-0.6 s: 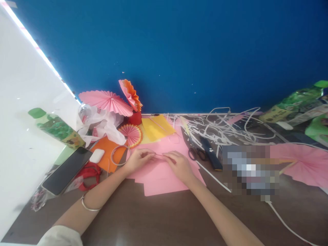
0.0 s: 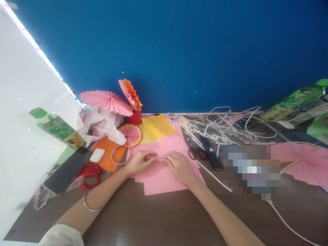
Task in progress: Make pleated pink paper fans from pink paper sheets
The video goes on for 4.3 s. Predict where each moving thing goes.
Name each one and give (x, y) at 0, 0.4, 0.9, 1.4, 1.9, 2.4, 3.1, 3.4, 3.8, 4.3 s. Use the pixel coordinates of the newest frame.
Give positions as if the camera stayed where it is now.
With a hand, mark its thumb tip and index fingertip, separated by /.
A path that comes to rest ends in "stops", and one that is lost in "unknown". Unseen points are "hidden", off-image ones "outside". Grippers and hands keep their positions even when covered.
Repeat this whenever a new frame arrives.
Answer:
small pleated pink paper strip: (160, 159) (161, 158) (163, 157) (161, 155) (165, 154) (165, 153) (163, 159) (164, 157) stops
left hand: (156, 158)/(158, 157) (153, 157)/(156, 159) (151, 156)/(154, 157) (153, 155)/(154, 157) (155, 155)/(156, 159) (154, 156)/(155, 159) (158, 162)/(158, 164) (159, 163)/(160, 163) (159, 161)/(159, 165) (160, 163)/(158, 168)
right hand: (165, 158)/(162, 162) (168, 157)/(166, 160) (173, 153)/(174, 157) (167, 152)/(167, 150) (176, 146)/(175, 150) (177, 146)/(175, 148) (171, 149)/(171, 150) (173, 149)/(172, 151) (171, 149)/(171, 151) (174, 147)/(170, 147)

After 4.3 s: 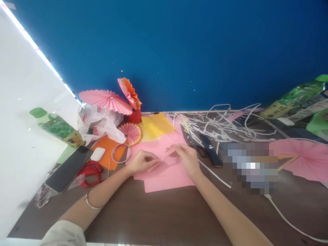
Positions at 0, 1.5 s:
small pleated pink paper strip: (166, 156) (168, 147)
left hand: (160, 160)/(158, 166) (169, 145)/(166, 155)
right hand: (174, 145)/(170, 145) (183, 139)/(178, 142)

